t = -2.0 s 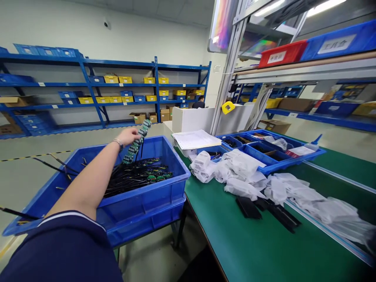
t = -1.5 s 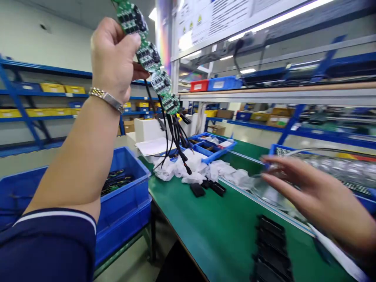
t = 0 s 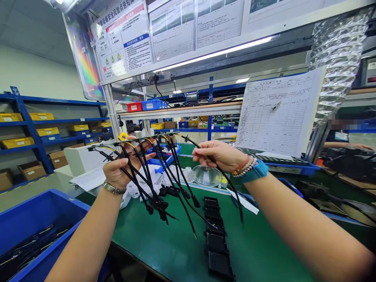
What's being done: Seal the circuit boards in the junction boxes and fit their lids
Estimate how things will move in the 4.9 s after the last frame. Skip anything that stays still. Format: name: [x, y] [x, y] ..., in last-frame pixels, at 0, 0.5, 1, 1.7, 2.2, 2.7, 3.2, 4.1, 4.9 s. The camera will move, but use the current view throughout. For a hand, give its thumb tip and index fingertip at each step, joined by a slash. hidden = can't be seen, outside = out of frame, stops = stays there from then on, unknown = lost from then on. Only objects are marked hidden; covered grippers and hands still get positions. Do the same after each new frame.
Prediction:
round green circuit board with cables: [170, 138] [171, 139] [174, 142] [184, 146] [192, 143] [193, 141] [204, 140] [224, 214] [212, 207]
round green circuit board with cables: [156, 139] [158, 141] [161, 143] [171, 147] [181, 145] [181, 143] [192, 142] [221, 228] [212, 222]
round green circuit board with cables: [140, 141] [143, 142] [148, 145] [158, 149] [170, 147] [168, 147] [180, 145] [222, 243] [215, 235]
round green circuit board with cables: [123, 143] [128, 144] [135, 147] [146, 151] [156, 151] [153, 150] [166, 148] [221, 263] [217, 256]
round green circuit board with cables: [105, 145] [114, 148] [122, 150] [135, 154] [140, 156] [136, 156] [152, 152] outside [220, 281]
left hand: [126, 158]/[133, 138] [133, 160]/[142, 140] [141, 163]/[149, 142] [152, 170]/[163, 148] [158, 174]/[162, 148] unknown
right hand: [191, 153]/[196, 158] [185, 169]/[184, 166] [181, 187]/[181, 184] [179, 195]/[177, 187] [187, 172]/[186, 179] [190, 169]/[186, 176] [198, 164]/[196, 172] [290, 236]/[289, 235] [248, 263]/[245, 261]

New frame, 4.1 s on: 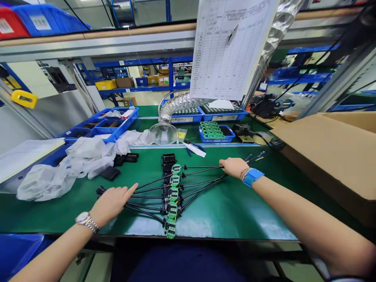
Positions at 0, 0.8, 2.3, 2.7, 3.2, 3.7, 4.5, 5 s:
round green circuit board with cables: [176, 169] [167, 166] [165, 172] [168, 166] [168, 159] stops
round green circuit board with cables: [175, 181] [168, 179] [168, 184] [168, 184] [168, 184] [168, 184] [170, 188] [173, 171]
round green circuit board with cables: [173, 194] [166, 191] stops
left hand: [122, 200]/[137, 187] [152, 177]/[154, 177] [152, 179]/[153, 179] [148, 167]/[147, 168] [154, 159]/[153, 161] [155, 162]/[154, 162] [157, 194]/[156, 197] [153, 173]/[154, 172]
right hand: [222, 169]/[222, 168] [193, 199]/[192, 197] [166, 176]/[167, 166] [185, 165]/[184, 167] [182, 158]/[183, 159] [218, 157]/[215, 156] [166, 190]/[167, 184] [187, 167]/[186, 169]

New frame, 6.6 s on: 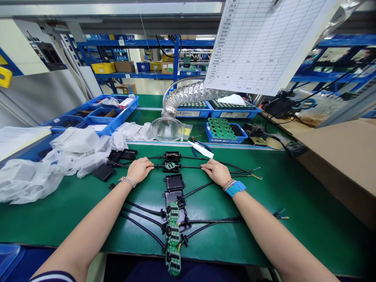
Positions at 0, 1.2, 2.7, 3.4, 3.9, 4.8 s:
round green circuit board with cables: [173, 211] [173, 211] [175, 219] [175, 182] [172, 179] [171, 178]
round green circuit board with cables: [173, 233] [173, 233] [173, 233] [173, 233] [173, 233] [173, 219]
left hand: [153, 167]/[154, 167] [149, 159]/[150, 160] [160, 218]/[159, 219] [156, 184]/[155, 183] [154, 183]/[156, 178] [155, 213]/[158, 211]
right hand: [203, 167]/[201, 167] [198, 156]/[196, 156] [171, 225]/[172, 214] [193, 179]/[192, 180] [190, 183]/[187, 179] [182, 229]/[181, 206]

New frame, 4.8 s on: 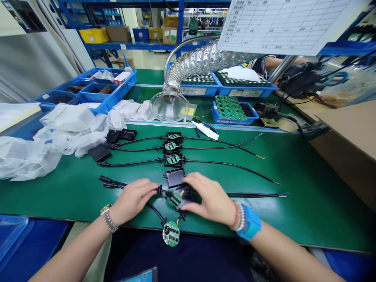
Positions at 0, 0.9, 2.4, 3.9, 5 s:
round green circuit board with cables: [174, 199] [172, 175] stops
round green circuit board with cables: [171, 233] [171, 233] [172, 192] stops
white sealant tube: [207, 131] [207, 131] [207, 131] [153, 140] [164, 145]
black junction box base: [181, 197] [181, 197] [174, 193] stops
left hand: [155, 192]/[158, 190] [152, 189]/[157, 183] [139, 190]/[141, 187] [156, 147]/[152, 140] [164, 152]/[163, 142]
right hand: [183, 208]/[182, 186] [203, 187]/[197, 186] [207, 192]/[201, 190] [174, 130]/[171, 148] [175, 132]/[167, 150]

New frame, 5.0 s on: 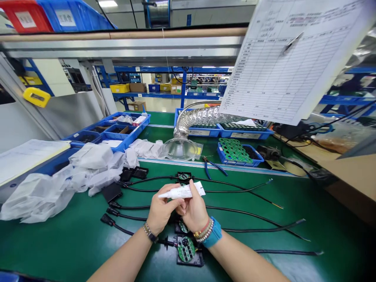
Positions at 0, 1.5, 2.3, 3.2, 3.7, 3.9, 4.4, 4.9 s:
white sealant tube: [184, 192] [191, 164] [191, 162] [186, 165] [187, 166] [191, 165] [192, 170] [191, 171]
left hand: [181, 197]/[179, 185] [165, 191]/[167, 192] stops
right hand: [191, 177]/[184, 195] [188, 157]/[196, 167] [189, 154]/[195, 165] [182, 157]/[191, 166] [183, 159]/[194, 168] [188, 157]/[196, 166] [191, 163]/[197, 175] [189, 165]/[192, 174]

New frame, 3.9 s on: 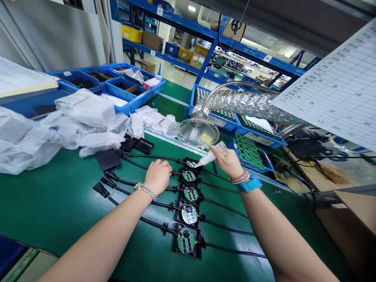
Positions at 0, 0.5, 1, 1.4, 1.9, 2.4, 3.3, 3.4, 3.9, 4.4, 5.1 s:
white sealant tube: [211, 155] [210, 161] [209, 162] [210, 166] [202, 162] [203, 162] [214, 171] [225, 170] [218, 184] [219, 190] [212, 186]
left hand: [170, 173]/[170, 175] [170, 173]/[170, 175] [170, 173]/[170, 175] [170, 173]/[170, 175] [170, 173]/[170, 175] [170, 173]/[170, 175] [172, 173]/[175, 169] [178, 179]/[178, 174] [180, 190]/[180, 190] stops
right hand: [213, 146]/[216, 159] [213, 153]/[212, 168] [211, 155]/[207, 165] [213, 159]/[208, 168] [206, 155]/[200, 161] [206, 155]/[202, 163] [219, 164]/[210, 170] [231, 163]/[218, 167] [221, 179]/[213, 182] [221, 185]/[213, 187] [215, 182]/[208, 183]

